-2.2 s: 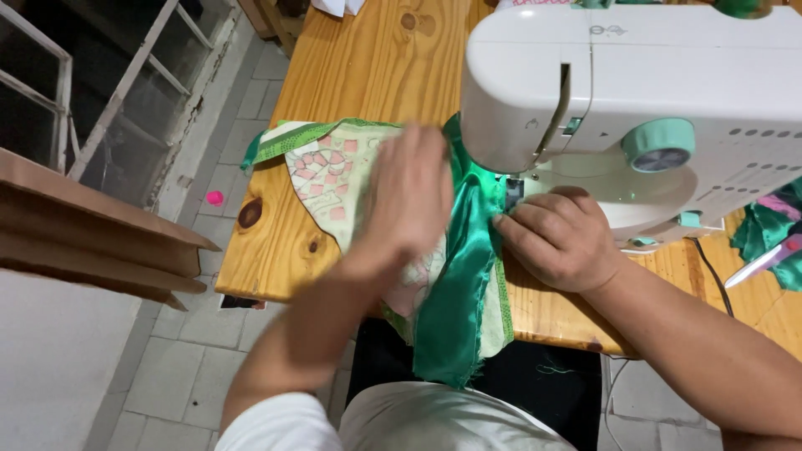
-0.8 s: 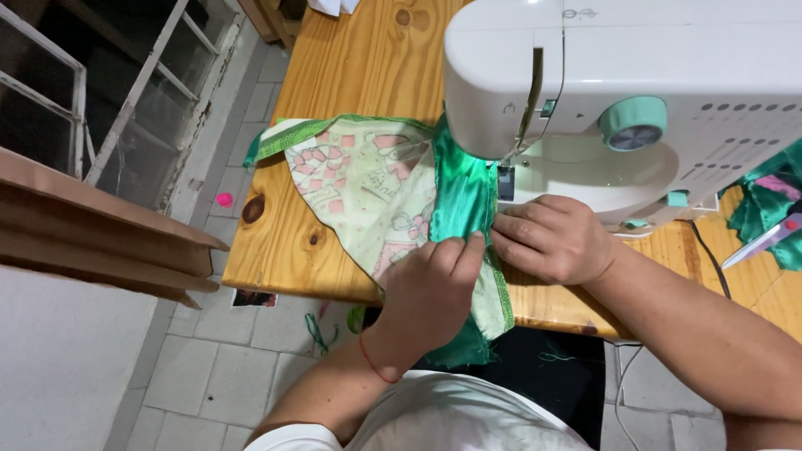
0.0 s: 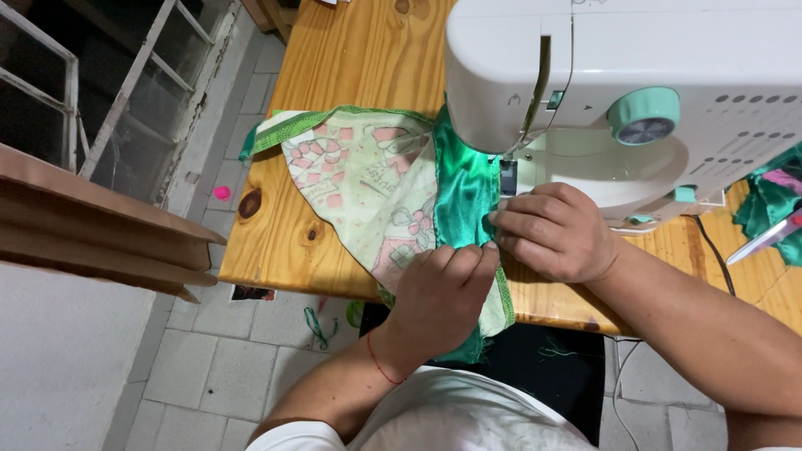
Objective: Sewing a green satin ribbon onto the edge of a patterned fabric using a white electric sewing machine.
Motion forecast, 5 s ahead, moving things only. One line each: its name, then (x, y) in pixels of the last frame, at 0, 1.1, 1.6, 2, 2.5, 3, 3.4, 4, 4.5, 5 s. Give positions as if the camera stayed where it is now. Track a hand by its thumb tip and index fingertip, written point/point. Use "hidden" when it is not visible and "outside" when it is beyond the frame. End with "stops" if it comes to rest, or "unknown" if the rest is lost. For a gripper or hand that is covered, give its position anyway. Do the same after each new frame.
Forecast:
green satin ribbon: (464, 225) (457, 235) (448, 225) stops
patterned fabric with green trim: (386, 194) (384, 199) (381, 169) (368, 138) (368, 134) (376, 144) (377, 143) (378, 141) (376, 138) (362, 150)
left hand: (478, 273)/(493, 246) (318, 159)/(316, 144) (338, 85)/(342, 45) (467, 200)/(485, 181) (468, 110)/(477, 102) (456, 119)/(461, 116) (465, 116)/(459, 125) (468, 107)/(462, 111) (465, 94)/(464, 97) (433, 122)/(446, 104)
right hand: (497, 237)/(502, 238) (488, 238)/(495, 238) (479, 232)/(479, 231) (480, 240)/(481, 237) (480, 240)/(479, 236) (480, 233)/(482, 233) (479, 224)/(480, 222) (484, 221)/(481, 217) stops

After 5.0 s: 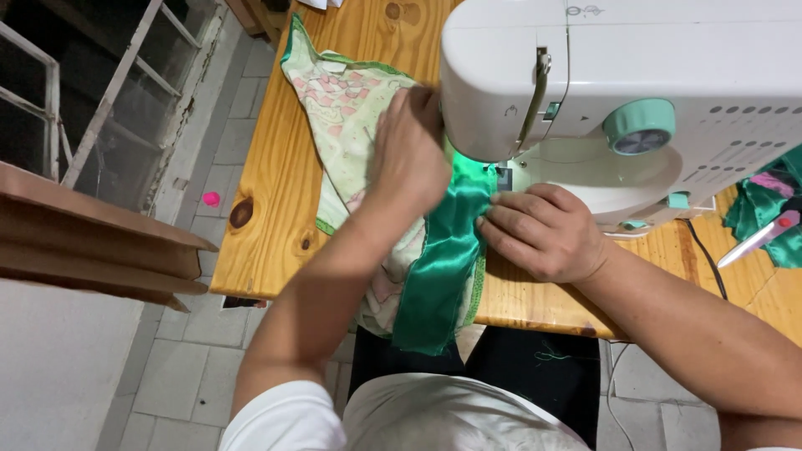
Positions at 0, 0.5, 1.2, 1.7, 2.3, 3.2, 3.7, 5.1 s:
green satin ribbon: (451, 236) (456, 227) (455, 230) (455, 239) (461, 238) (461, 238) (468, 222) (459, 234)
patterned fabric with green trim: (358, 160) (379, 174) (379, 176) (383, 181) (385, 182) (384, 181) (380, 172) (366, 139)
left hand: (429, 131)/(442, 113) (464, 272)/(455, 272) (459, 277)/(455, 279) (418, 251)/(426, 243) (461, 289)/(482, 260) (460, 292)/(479, 266) (479, 264)/(479, 238) (479, 96)/(488, 91)
right hand: (486, 226)/(480, 223) (486, 249)/(488, 238) (488, 254)/(488, 245) (488, 267)/(488, 260) (494, 264)/(501, 267) (488, 264)/(487, 260) (490, 263)/(487, 260) (481, 259)/(483, 254)

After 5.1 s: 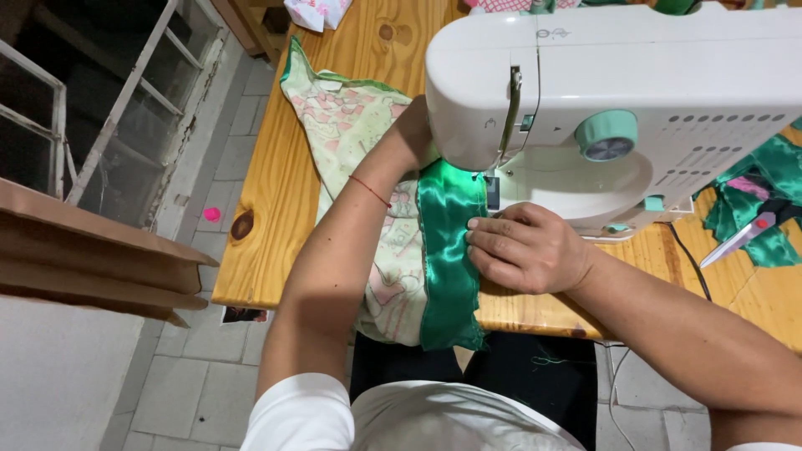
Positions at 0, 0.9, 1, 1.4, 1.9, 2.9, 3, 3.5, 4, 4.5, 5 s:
green satin ribbon: (447, 238) (449, 236) (450, 236) (447, 237) (448, 238) (450, 248) (451, 249) (459, 261) (455, 253) (457, 252) (443, 243)
patterned fabric with green trim: (357, 150) (358, 148) (360, 152) (360, 156) (360, 155) (361, 168) (364, 172) (366, 174) (362, 172) stops
left hand: (463, 109)/(472, 104) (466, 110)/(471, 108) (469, 113)/(473, 111) (468, 121)/(472, 121) (467, 118)/(470, 119) (397, 236)/(473, 200) (409, 231)/(482, 207) (480, 220)/(478, 207) (468, 204)/(478, 195) (469, 207)/(490, 194) (444, 209)/(475, 201)
right hand: (467, 260)/(469, 256) (469, 260)/(470, 254) (469, 259)/(470, 254) (466, 257)/(469, 253) (469, 251)/(471, 249) (482, 249)/(480, 236) (479, 244)/(483, 230) (485, 246)/(489, 235) (486, 246)/(489, 237) (473, 248)/(471, 243) (476, 247)/(466, 242)

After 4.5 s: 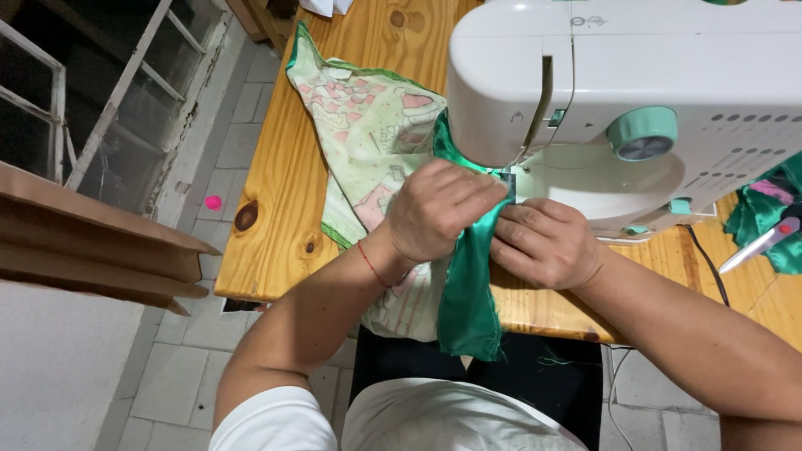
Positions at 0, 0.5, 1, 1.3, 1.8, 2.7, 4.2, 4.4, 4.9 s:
green satin ribbon: (471, 251) (457, 241) (460, 243) (459, 243) (462, 253) (462, 263) (456, 235) stops
patterned fabric with green trim: (376, 163) (373, 162) (374, 162) (374, 163) (375, 164) (377, 168) (368, 142) (358, 129) (364, 145)
left hand: (487, 204)/(508, 191) (460, 206)/(492, 198) (473, 212)/(498, 207) (469, 215)/(496, 207) (476, 226)/(495, 214) (486, 233)/(491, 231) (400, 202)/(458, 198) (448, 129)/(469, 110) (469, 113)/(472, 111)

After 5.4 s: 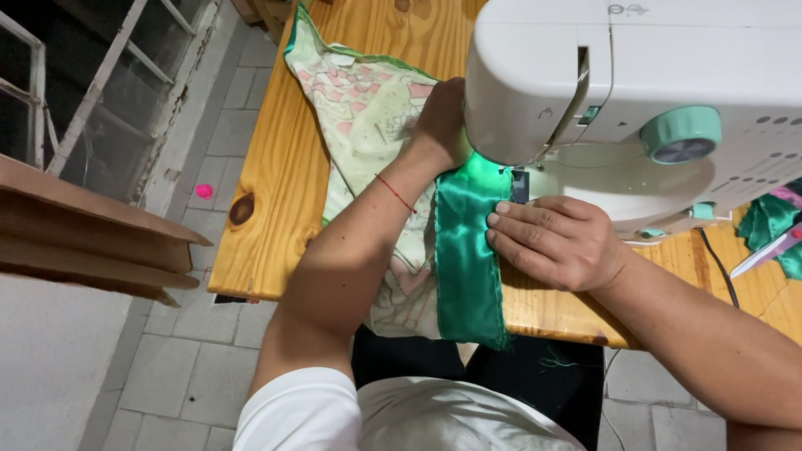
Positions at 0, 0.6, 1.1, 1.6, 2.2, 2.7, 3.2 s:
green satin ribbon: (466, 233) (466, 233) (466, 233) (466, 234) (467, 236) (487, 240) (484, 235)
patterned fabric with green trim: (373, 148) (373, 148) (372, 143) (368, 142) (369, 142) (399, 167) (399, 176)
left hand: (468, 121)/(465, 131) (476, 116)/(467, 125) (480, 109)/(466, 120) (489, 101)/(477, 113) (483, 102)/(471, 115) (459, 242)/(510, 225) (495, 277)/(508, 271)
right hand: (491, 241)/(490, 238) (494, 235)/(492, 230) (496, 233)/(490, 227) (495, 234)/(489, 225) (498, 232)/(492, 222) (506, 257)/(493, 248) (527, 262)/(524, 258)

